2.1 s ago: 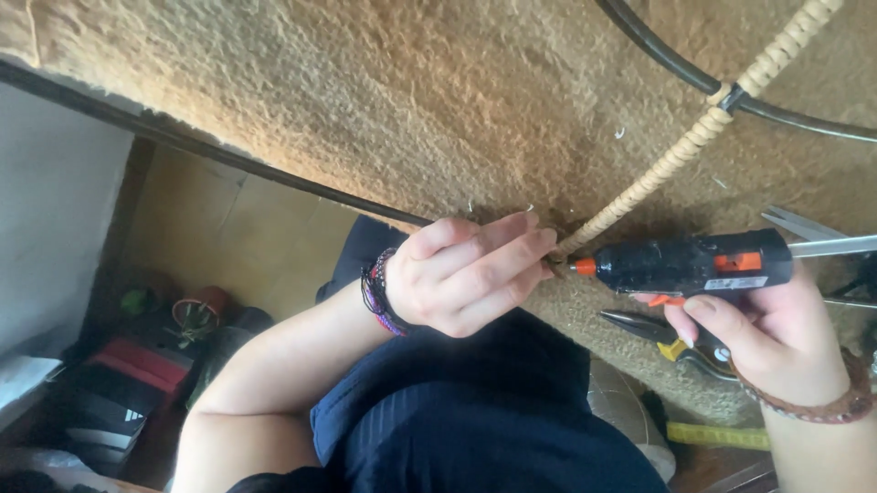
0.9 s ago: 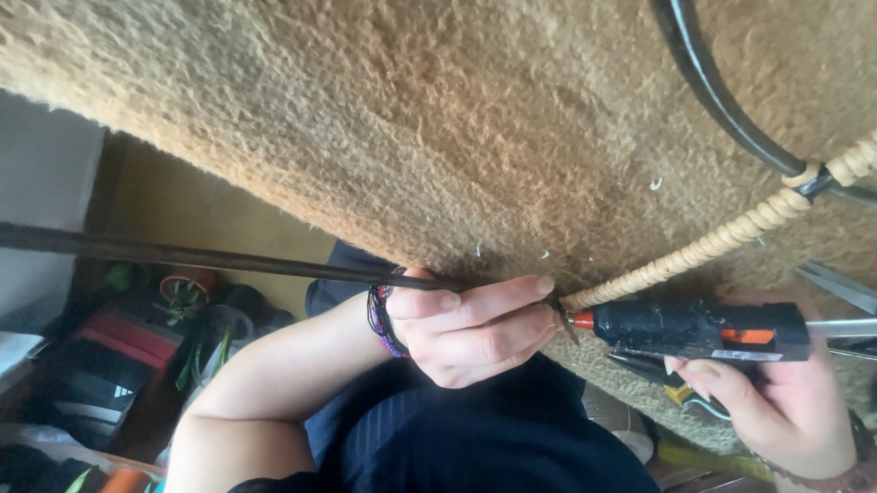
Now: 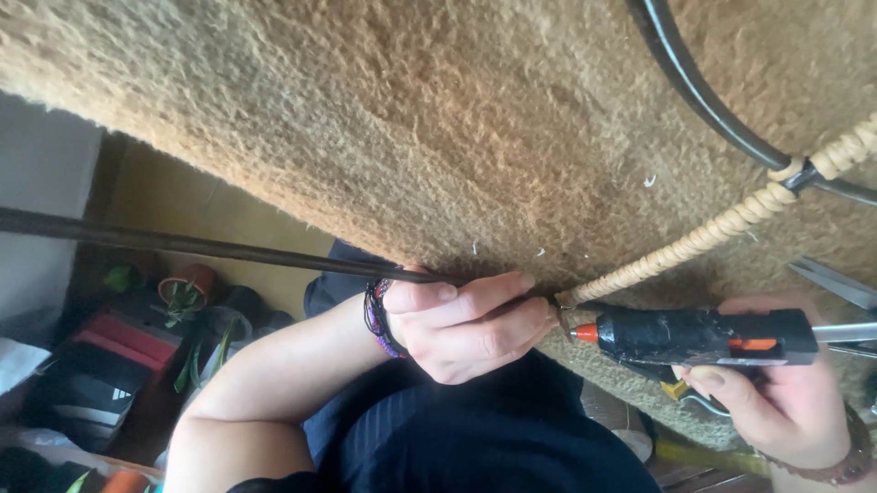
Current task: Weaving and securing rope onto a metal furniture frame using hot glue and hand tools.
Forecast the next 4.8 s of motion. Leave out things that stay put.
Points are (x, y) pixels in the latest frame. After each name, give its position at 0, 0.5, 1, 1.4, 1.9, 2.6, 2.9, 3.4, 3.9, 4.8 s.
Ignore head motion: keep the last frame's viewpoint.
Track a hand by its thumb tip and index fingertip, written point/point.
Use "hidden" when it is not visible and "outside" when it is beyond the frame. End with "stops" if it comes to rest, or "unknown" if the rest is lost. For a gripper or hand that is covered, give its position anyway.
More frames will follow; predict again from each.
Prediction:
black and orange hot glue gun: (706, 338) (706, 345) (692, 325) (709, 335) (762, 401) outside outside stops
round metal frame with rope-wrapped spokes: (802, 175) (798, 175) (798, 176) (795, 177) (792, 180) (756, 151) (768, 148) (693, 222) stops
left hand: (515, 323)/(541, 320) (512, 322)/(539, 317) (518, 324)/(544, 318) (519, 324)/(544, 319) (572, 346)/(547, 334) (564, 319)/(538, 332) (566, 317)/(546, 322) (575, 371)/(544, 351) (574, 362)/(539, 353) (552, 284)/(556, 305)
right hand: (700, 368)/(723, 310) (703, 373)/(724, 315) (682, 354)/(701, 316) (704, 366)/(719, 308) (738, 426)/(819, 388) outside (746, 457)/(768, 427) (602, 370)/(572, 328) (602, 367)/(578, 316) (596, 382)/(577, 319)

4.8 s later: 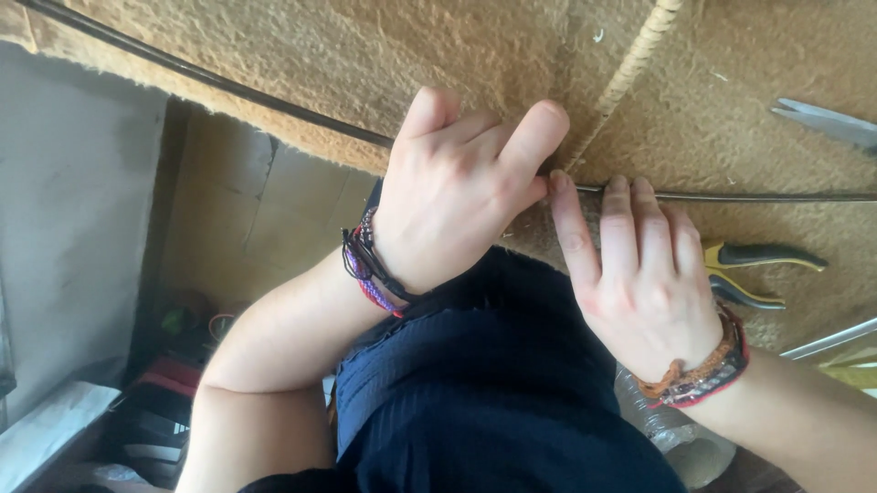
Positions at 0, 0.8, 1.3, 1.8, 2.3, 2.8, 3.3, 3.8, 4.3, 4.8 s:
left hand: (532, 147)/(530, 145) (546, 158)/(533, 146) (552, 147)/(531, 152) (548, 192)/(515, 191) (545, 273)/(533, 254) (579, 248)/(554, 175) (491, 270)/(473, 265) (587, 269)/(499, 234) (548, 164)/(526, 173) (548, 149)/(526, 154)
right hand: (592, 233)/(562, 177) (608, 232)/(567, 168) (610, 243)/(567, 163) (616, 248)/(568, 161) (621, 239)/(572, 162) (616, 235)/(573, 164) (616, 236)/(568, 168) (615, 233)/(570, 171) (616, 235)/(573, 163) (614, 237)/(575, 160)

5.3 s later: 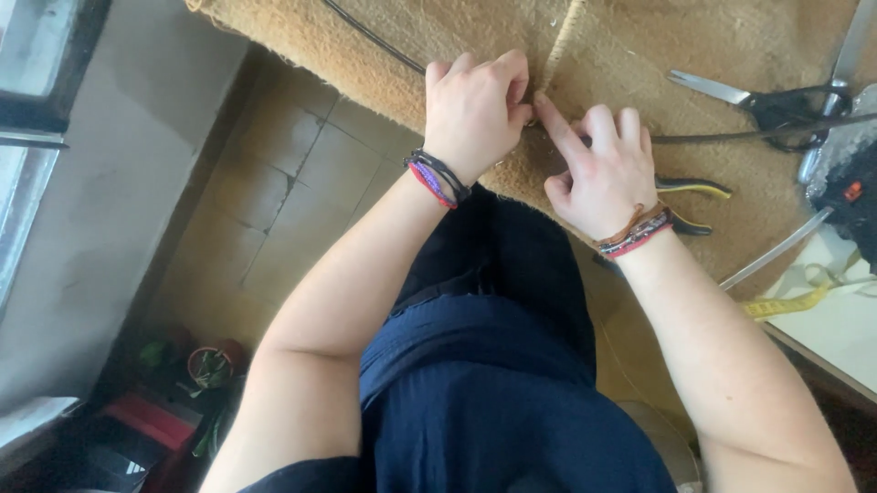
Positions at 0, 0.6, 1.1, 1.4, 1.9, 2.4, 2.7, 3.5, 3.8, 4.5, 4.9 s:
black binder clip: hidden hidden hidden outside outside outside outside (802, 282) (624, 142) (560, 89) (551, 91)
left hand: (522, 108)/(509, 101) (519, 107)/(507, 105) (515, 112)/(506, 109) (518, 121)/(502, 109) (523, 124)/(502, 111) (501, 112)/(474, 107) (501, 116)/(478, 107) (527, 115)/(503, 114) (532, 125)/(507, 111) (525, 109)/(497, 105) (527, 103)/(495, 111)
right hand: (571, 176)/(541, 101) (563, 177)/(540, 100) (552, 181)/(543, 99) (540, 181)/(560, 88) (746, 244)/(751, 270) outside outside (814, 292)/(820, 298) (636, 143)/(643, 147) (576, 114)/(571, 90) (571, 112)/(563, 92)

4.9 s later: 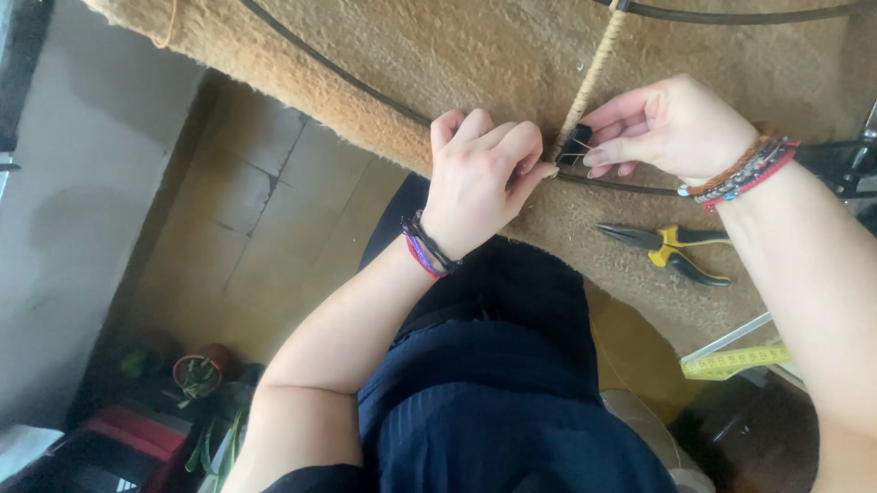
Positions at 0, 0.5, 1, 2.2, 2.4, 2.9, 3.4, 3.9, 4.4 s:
round metal frame with rope-wrapped spokes: (619, 8) (619, 8) (619, 8) (619, 8) outside outside outside outside outside
black binder clip: (575, 144) (563, 152) (338, 26) stops
left hand: (551, 160)/(516, 172) (552, 158)/(521, 169) (552, 156)/(520, 174) (507, 228)/(489, 236) (538, 249)/(504, 252) (482, 213)/(463, 225) (457, 212)/(452, 210) (488, 131)/(502, 111) (505, 208)/(516, 161)
right hand: (592, 157)/(581, 132) (577, 166)/(577, 142) (583, 170)/(601, 117) (644, 202)/(670, 184) (644, 189)/(662, 184) (495, 161)/(504, 155) (434, 166)/(442, 127) (424, 172)/(434, 124) (513, 196)/(505, 172)

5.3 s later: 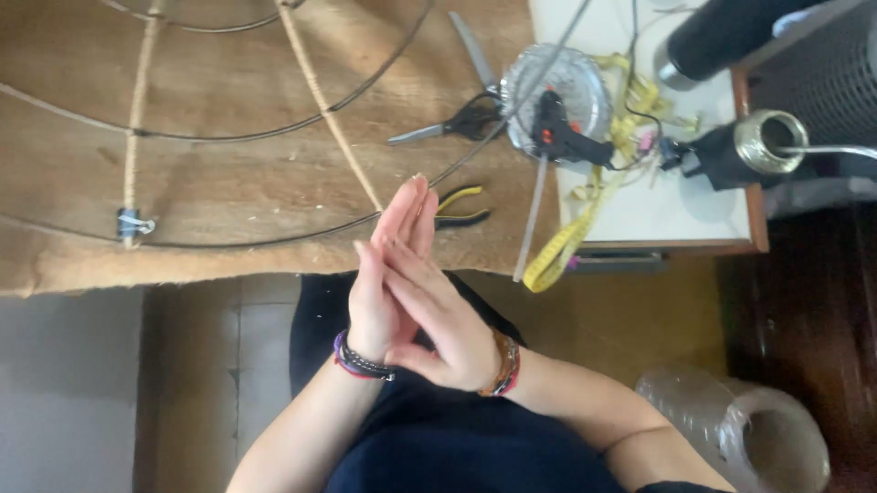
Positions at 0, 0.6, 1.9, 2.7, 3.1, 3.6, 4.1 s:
left hand: (354, 239)/(408, 183) (580, 224)/(582, 226) (567, 270)/(596, 244) (649, 260)/(657, 240) (639, 251)/(644, 220) (529, 227)/(545, 218) (330, 244)/(361, 284)
right hand: (375, 368)/(377, 265) (621, 245)/(612, 240) (623, 284)/(626, 274) (670, 277)/(676, 265) (677, 229)/(681, 243) (583, 243)/(580, 240) (459, 284)/(453, 282)

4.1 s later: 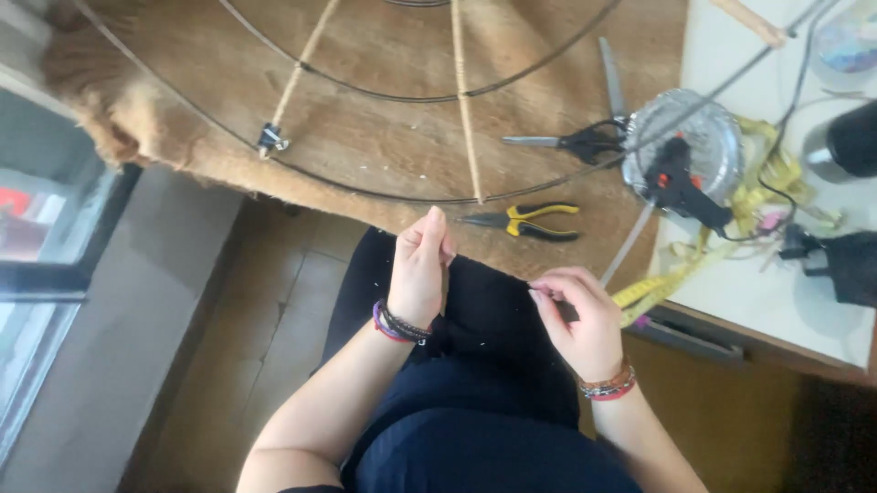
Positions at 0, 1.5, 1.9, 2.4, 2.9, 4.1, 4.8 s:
round metal frame with rope-wrapped spokes: (397, 62) (397, 62) (397, 62) (397, 62) outside outside outside
black binder clip: hidden outside outside outside (443, 11) hidden outside
left hand: (437, 209)/(450, 254) outside outside outside outside/(442, 3) outside outside
right hand: (537, 290)/(533, 285) outside outside outside outside outside (656, 133)/(610, 177)

